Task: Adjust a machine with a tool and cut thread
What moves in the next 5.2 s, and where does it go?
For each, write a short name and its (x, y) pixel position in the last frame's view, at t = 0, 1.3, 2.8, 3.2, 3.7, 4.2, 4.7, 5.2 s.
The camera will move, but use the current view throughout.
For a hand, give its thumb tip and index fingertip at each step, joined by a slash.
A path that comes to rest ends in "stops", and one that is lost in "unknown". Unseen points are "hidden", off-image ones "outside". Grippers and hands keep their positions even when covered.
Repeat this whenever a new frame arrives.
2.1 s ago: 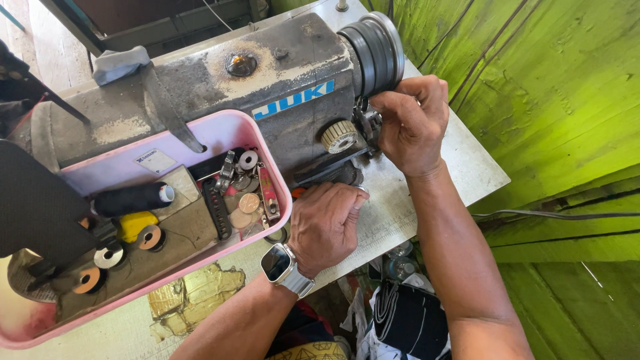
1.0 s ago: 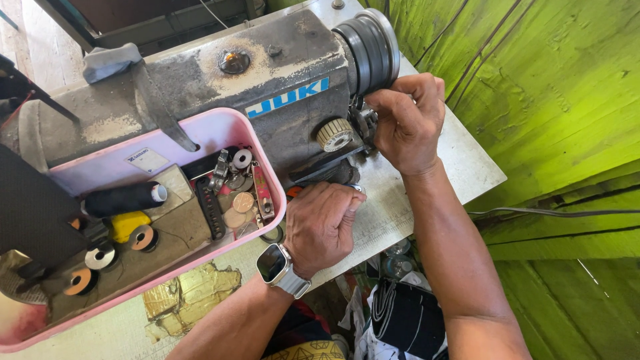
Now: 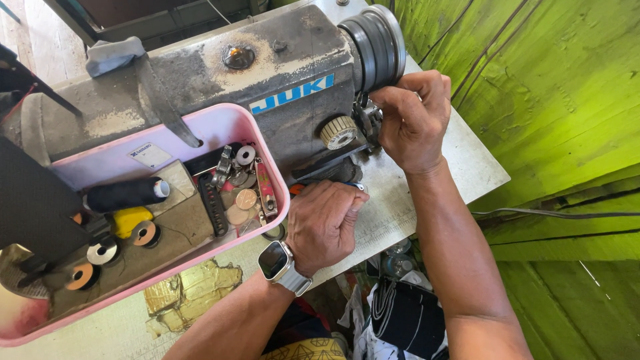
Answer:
left hand: (362, 197)/(367, 202) (362, 199)/(368, 202) (355, 203)/(362, 206) (354, 206)/(361, 205) stops

